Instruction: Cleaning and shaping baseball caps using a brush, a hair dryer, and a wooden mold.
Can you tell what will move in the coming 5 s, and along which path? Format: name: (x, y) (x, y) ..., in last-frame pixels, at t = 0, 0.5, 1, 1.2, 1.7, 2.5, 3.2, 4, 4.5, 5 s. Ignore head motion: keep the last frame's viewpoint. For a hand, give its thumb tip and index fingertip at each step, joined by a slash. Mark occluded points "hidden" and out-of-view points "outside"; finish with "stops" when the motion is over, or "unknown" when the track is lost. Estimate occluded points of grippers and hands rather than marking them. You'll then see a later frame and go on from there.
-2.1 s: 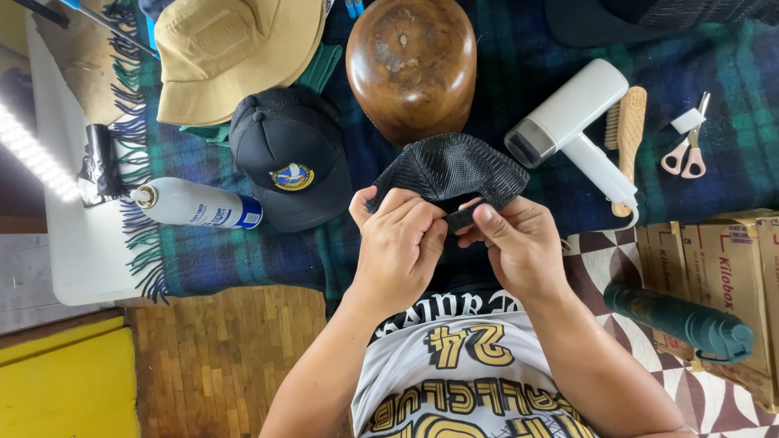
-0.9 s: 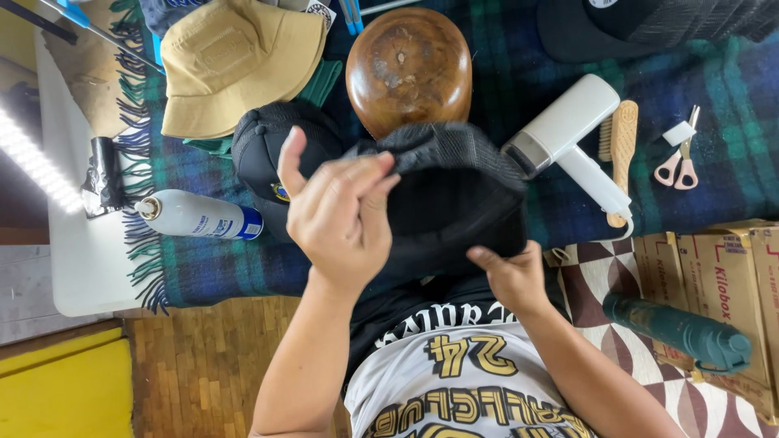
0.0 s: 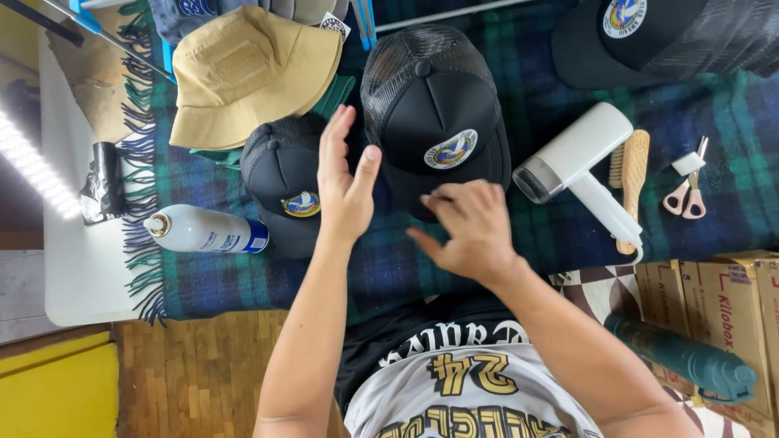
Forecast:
left hand: (372, 150)/(351, 112) (359, 37)/(397, 29) (345, 69)/(379, 53) (347, 99)/(367, 62) (367, 40)/(410, 38) (393, 126)/(357, 74) (444, 167)/(355, 105) (408, 186)/(391, 174) (419, 190)/(383, 166) (429, 201)/(375, 170)
right hand: (407, 229)/(425, 200) (475, 41)/(449, 26) (481, 102)/(484, 42) (452, 153)/(499, 69) (483, 97)/(479, 23) (465, 119)/(483, 46) (460, 123)/(481, 40) (367, 82)/(394, 51) (453, 199)/(477, 151) (609, 189)/(635, 185)

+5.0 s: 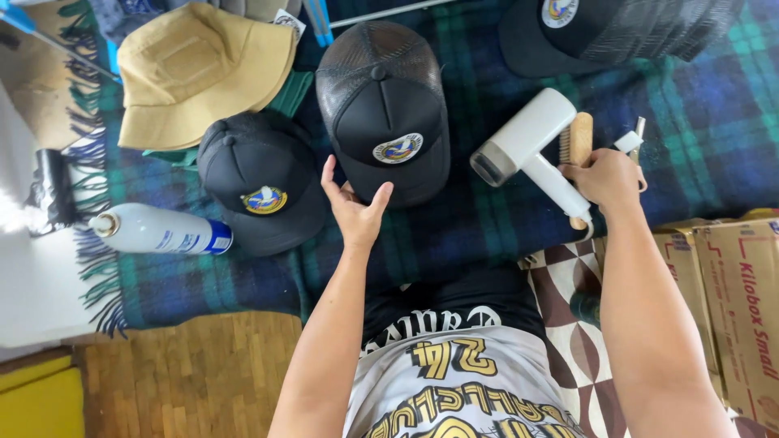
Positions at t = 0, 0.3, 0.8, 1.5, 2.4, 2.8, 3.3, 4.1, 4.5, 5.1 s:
wooden brush: (579, 161) (649, 100) (406, 215) (342, 169) (348, 174) (387, 224) (441, 222) (450, 165) (458, 158) (374, 183)
left hand: (389, 185)/(334, 157) (372, 194)/(336, 166) (365, 195)/(337, 167) (368, 198)/(350, 174) (338, 204)/(352, 173) (325, 203)/(316, 168) (369, 199)/(334, 166) stops
right hand: (561, 167)/(585, 163) (617, 116)/(639, 105) (406, 231)/(411, 209) (351, 186)/(337, 164) (361, 187)/(349, 166) (394, 238)/(384, 219) (440, 230)/(437, 215) (449, 168)/(464, 142) (458, 160)/(467, 132) (380, 195)/(358, 174)

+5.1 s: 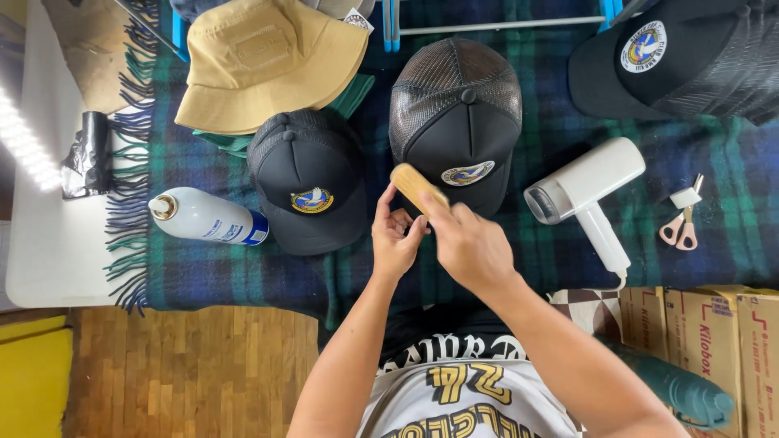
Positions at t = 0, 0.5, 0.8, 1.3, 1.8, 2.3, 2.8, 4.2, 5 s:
wooden brush: (432, 204) (470, 263) (530, 228) (514, 223) stops
pink-handled scissors: (684, 219) (684, 219) (684, 219) (692, 207) (684, 219) (739, 235) (653, 214) (450, 240) (442, 239)
left hand: (421, 219)/(389, 181) (379, 217)/(373, 182) (381, 183)/(364, 162) (377, 136)/(383, 141) (385, 136)/(391, 132) (373, 141)/(362, 115) (369, 131)/(379, 133) (364, 135)/(372, 131) (374, 135)/(380, 135)
right hand: (438, 219)/(421, 195) (474, 282)/(470, 277) (529, 252)/(527, 214) (681, 213)/(698, 198) (662, 232)/(700, 229) (726, 240)/(747, 222) (638, 243)/(634, 212) (453, 275)/(450, 241) (445, 273)/(440, 240)

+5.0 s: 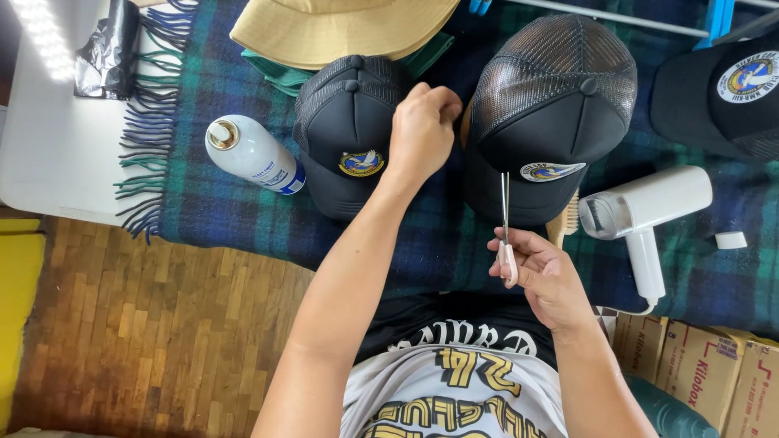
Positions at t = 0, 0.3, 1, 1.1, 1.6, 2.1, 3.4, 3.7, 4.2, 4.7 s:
wooden brush: (561, 224) (561, 224) (561, 224) (561, 224) (561, 224) (561, 224) (561, 224) (561, 224) (567, 236) (595, 218)
pink-handled scissors: (506, 235) (496, 221) (468, 202) (463, 195) (446, 190) (453, 134) outside (769, 238) outside outside
left hand: (453, 106)/(458, 108) (460, 130)/(455, 71) (453, 116)/(461, 121) (450, 116)/(457, 121) (448, 115)/(457, 123) (446, 110)/(456, 121) (442, 212)/(439, 197) (467, 198)/(441, 163) (478, 200)/(458, 159) (478, 200)/(459, 160)
right hand: (500, 270)/(497, 234) (492, 258)/(488, 220) (480, 240)/(474, 207) (477, 231)/(471, 200) (452, 223)/(456, 198) (454, 153)/(458, 141) (741, 269)/(743, 264) (740, 249)/(735, 243) (571, 246)/(642, 221) (598, 238)/(629, 209)

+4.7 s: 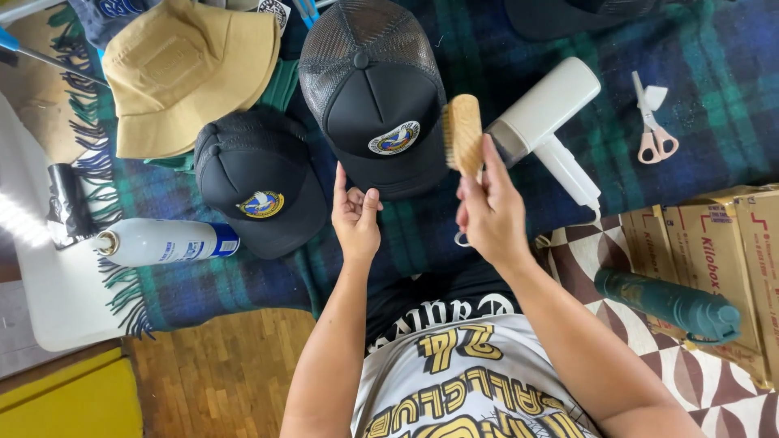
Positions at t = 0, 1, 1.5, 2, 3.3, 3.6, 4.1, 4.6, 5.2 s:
wooden brush: (466, 161) (342, 169) (601, 145) (609, 114) stops
white hair dryer: (545, 119) (545, 119) (545, 119) (540, 119) (485, 190) (512, 150) (511, 157) (494, 180) (475, 204)
left hand: (371, 191)/(336, 166) (312, 205)/(310, 164) (380, 193)/(327, 167) (375, 195)/(333, 169) (371, 193)/(336, 166) (384, 205)/(328, 169) (387, 202)/(331, 164) stops
right hand: (469, 180)/(486, 139) (356, 188)/(330, 156) (592, 182)/(602, 136) (527, 183)/(565, 137) (460, 225)/(461, 224) (475, 184)/(476, 191) (471, 189)/(471, 205) (460, 212)/(464, 219) (455, 231)/(470, 237)

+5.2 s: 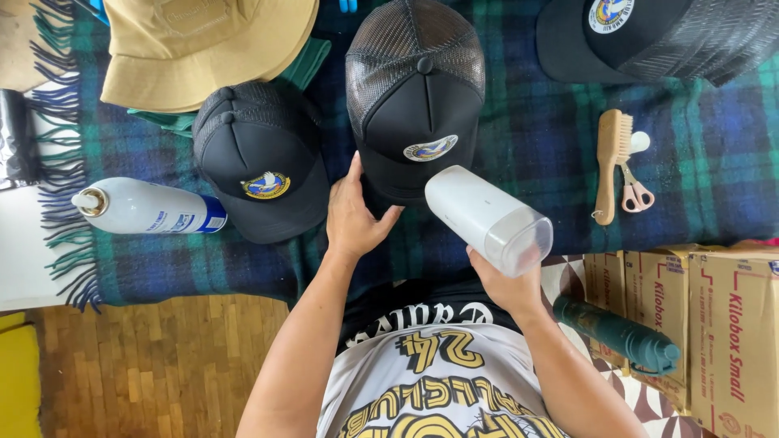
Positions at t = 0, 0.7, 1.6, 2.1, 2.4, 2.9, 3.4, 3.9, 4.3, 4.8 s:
white hair dryer: (488, 223) (503, 205) (505, 202) (515, 200) (499, 213) (408, 238) (322, 201) (334, 203) (371, 224) (355, 210)
left hand: (399, 206)/(355, 153) (402, 204)/(355, 152) (400, 206)/(354, 153) (378, 209)/(356, 154) (370, 207)/(357, 156) (326, 222)/(332, 198) (303, 222)/(304, 220) (310, 221)/(306, 218) (312, 217)/(316, 214) (325, 217)/(307, 209)
right hand: (469, 246)/(482, 254) (487, 223)/(497, 236) (483, 243)/(502, 246) (498, 225)/(521, 215) (497, 244)/(507, 243) (429, 266)/(433, 254) (334, 239)/(359, 216) (346, 242)/(369, 218) (381, 265)/(401, 240) (368, 250)/(387, 223)

